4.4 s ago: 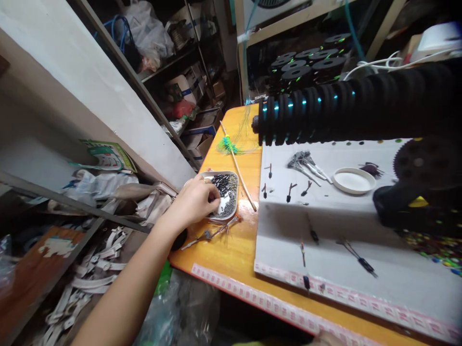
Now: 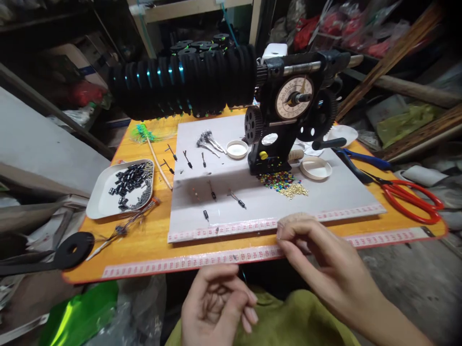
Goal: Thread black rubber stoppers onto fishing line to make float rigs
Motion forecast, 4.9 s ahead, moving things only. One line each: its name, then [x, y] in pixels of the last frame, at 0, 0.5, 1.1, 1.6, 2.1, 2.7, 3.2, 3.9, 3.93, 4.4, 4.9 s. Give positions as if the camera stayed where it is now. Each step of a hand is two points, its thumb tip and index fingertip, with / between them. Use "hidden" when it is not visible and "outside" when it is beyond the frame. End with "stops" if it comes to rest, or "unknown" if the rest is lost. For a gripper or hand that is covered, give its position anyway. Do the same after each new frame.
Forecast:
fishing line rig with black sleeve: hidden [207, 219] [210, 223] [209, 222] [209, 223] [208, 222] [205, 218] [208, 233] [208, 233] [211, 237] [218, 232]
right hand: [281, 239]/[279, 245] [256, 285]/[259, 282] [249, 283]/[253, 291] [248, 287]/[252, 293] [246, 286]/[253, 291] [246, 289]/[252, 299] [251, 308]/[243, 317] [251, 311]/[250, 318] [250, 307]/[248, 306] [249, 298]/[256, 298] [242, 285]/[248, 287]

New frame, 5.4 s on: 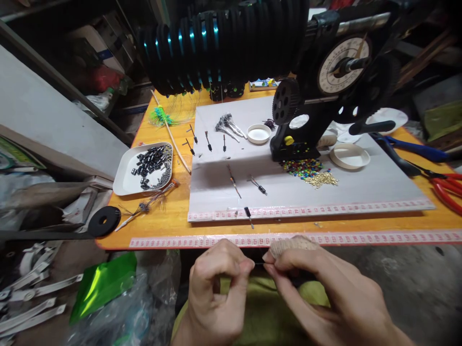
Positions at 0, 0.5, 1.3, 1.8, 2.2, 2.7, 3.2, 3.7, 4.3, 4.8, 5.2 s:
fishing line rig with black sleeve: [247, 212] [252, 214] [231, 227] [224, 222] [225, 219] [231, 222] [229, 219] [217, 214] [222, 214] [222, 218] [221, 217]
left hand: [243, 267]/[239, 278] [255, 265]/[258, 261] [264, 266]/[273, 268] [251, 249]/[257, 257] [247, 241]/[254, 250] [261, 253]/[267, 260] [249, 240]/[251, 252] [240, 242]/[255, 240] [245, 236]/[239, 245] [237, 248]/[242, 250] [243, 252]/[251, 249]
right hand: [282, 268]/[276, 272] [302, 272]/[302, 277] [300, 262]/[310, 263] [291, 255]/[274, 253] [296, 269]/[271, 266] [287, 265]/[276, 261] [264, 246]/[255, 251] [261, 241]/[257, 246] [255, 239]/[240, 237] [266, 239]/[258, 243] [266, 247]/[259, 250]

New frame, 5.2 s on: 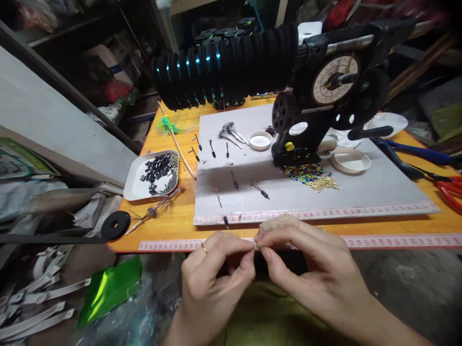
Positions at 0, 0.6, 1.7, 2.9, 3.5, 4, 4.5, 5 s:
fishing line rig with black sleeve: [225, 221] [232, 222] [229, 223] [228, 209] [224, 209] stops
left hand: [247, 255]/[255, 251] [249, 255]/[252, 258] [246, 254]/[252, 257] [206, 245]/[212, 247] [206, 244]/[210, 247] stops
right hand: [269, 250]/[262, 252] [259, 255]/[254, 263] [267, 253]/[255, 256] [231, 246]/[229, 248] [231, 247]/[229, 248] [237, 245]/[235, 248] stops

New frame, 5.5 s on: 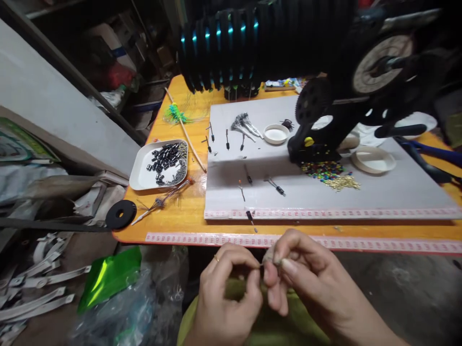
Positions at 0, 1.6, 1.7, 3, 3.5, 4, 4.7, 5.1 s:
red-handled scissors: outside outside outside outside [356, 334] [360, 333] hidden hidden
fishing line rig with black sleeve: [250, 216] [252, 223] [251, 221] hidden [255, 213] [257, 215] [253, 213] [258, 224]
left hand: [250, 269]/[263, 269] [293, 236]/[287, 250] [288, 232]/[285, 246] unknown
right hand: [276, 259]/[279, 267] [316, 310]/[306, 342] [322, 320]/outside outside outside/[289, 303] [330, 344]/[288, 306] unknown

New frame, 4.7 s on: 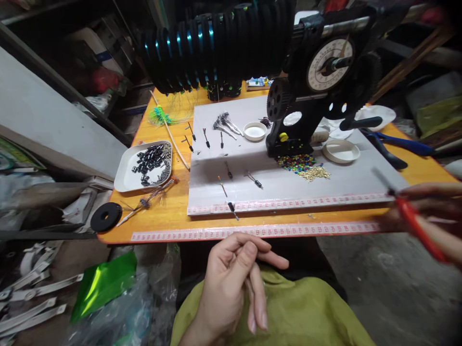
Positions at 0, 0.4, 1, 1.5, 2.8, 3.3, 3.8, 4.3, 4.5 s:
fishing line rig with black sleeve: [231, 207] [237, 216] [222, 210] [239, 201] [228, 175] stops
fishing line rig with black sleeve: hidden hidden hidden hidden [200, 192] [204, 189] [220, 174] [211, 165] [202, 164]
left hand: [251, 240]/[269, 254] [256, 261]/[272, 270] [232, 240]/[253, 249] [234, 256]/[254, 252] [207, 242]/[226, 253] [161, 252]/[182, 257] [156, 175]/[159, 179] [132, 172]/[135, 166] [183, 236]/[187, 240]

